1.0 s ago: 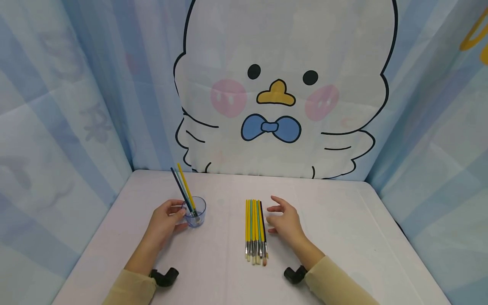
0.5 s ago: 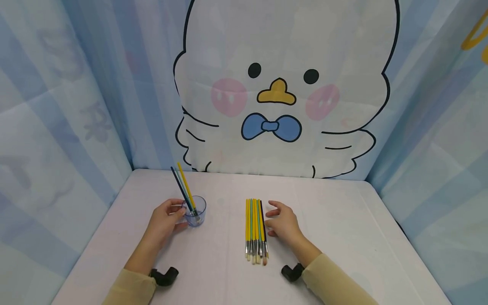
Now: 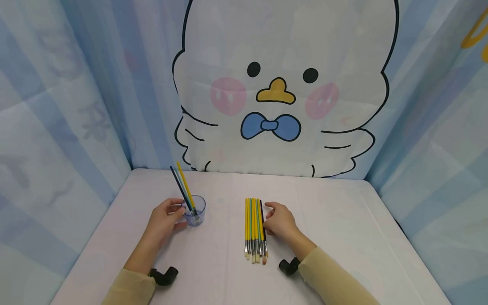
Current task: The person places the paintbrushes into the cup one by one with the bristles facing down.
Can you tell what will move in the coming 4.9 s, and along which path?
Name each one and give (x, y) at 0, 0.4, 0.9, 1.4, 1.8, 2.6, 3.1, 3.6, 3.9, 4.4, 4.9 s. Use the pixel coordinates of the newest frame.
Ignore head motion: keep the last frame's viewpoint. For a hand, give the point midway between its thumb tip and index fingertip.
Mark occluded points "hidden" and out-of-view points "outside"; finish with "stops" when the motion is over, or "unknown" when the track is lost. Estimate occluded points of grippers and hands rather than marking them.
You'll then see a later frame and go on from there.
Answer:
thin black paintbrush: (264, 228) (265, 228) (267, 227) (268, 226) (269, 226) (262, 220) (249, 210) (238, 199) (231, 193) (221, 185) (212, 182)
right hand: (265, 214) (265, 214) (267, 214) (268, 212) (268, 212) (261, 206) (252, 197) (241, 189) (235, 185) (225, 177) (217, 174)

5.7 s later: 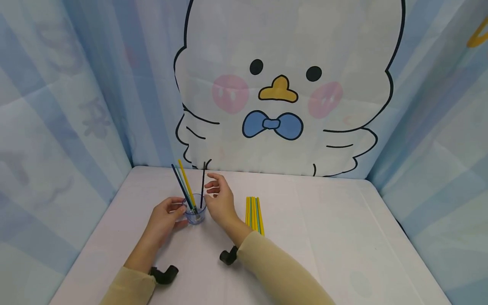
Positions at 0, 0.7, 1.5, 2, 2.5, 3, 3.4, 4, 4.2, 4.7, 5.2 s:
thin black paintbrush: (203, 189) (190, 189) stops
right hand: (208, 183) (216, 188) (232, 193) (243, 194) (255, 197) (262, 201) (264, 204) (262, 211) stops

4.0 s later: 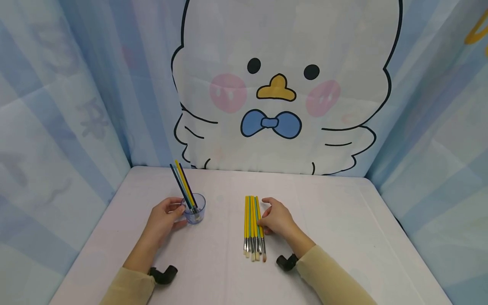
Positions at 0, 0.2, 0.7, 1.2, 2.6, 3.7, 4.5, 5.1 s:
yellow paintbrush with brown bristles: (262, 229) (263, 229) (263, 229) (262, 227) (240, 204) (221, 180) (209, 181) (202, 185)
right hand: (261, 210) (261, 211) (263, 214) (260, 211) (244, 188) (228, 168) (213, 171) (205, 176)

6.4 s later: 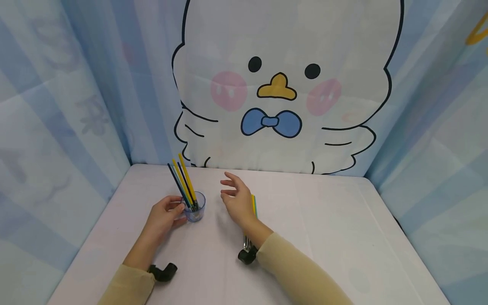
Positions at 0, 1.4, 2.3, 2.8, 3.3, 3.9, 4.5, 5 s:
right hand: (225, 182) (251, 193) (260, 204) (259, 208) (259, 210) (259, 211) (259, 210) (257, 207)

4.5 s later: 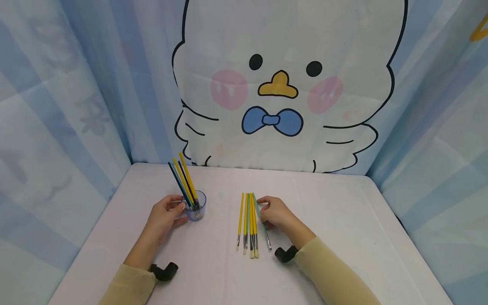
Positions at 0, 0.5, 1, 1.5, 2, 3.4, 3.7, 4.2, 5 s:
mint green paintbrush: (263, 223) (260, 219) (252, 205) (240, 194) (230, 184) (206, 183) (203, 186) (197, 186) (197, 186)
right hand: (260, 210) (258, 206) (254, 192) (244, 183) (236, 174) (209, 174) (209, 176) (214, 181) (223, 185)

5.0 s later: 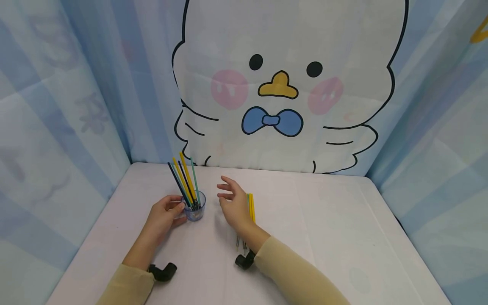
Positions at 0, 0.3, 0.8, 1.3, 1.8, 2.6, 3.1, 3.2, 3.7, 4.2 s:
right hand: (222, 186) (228, 190) (237, 195) (247, 195) (255, 199) (256, 208) (255, 211) (255, 212) (255, 213) (251, 208)

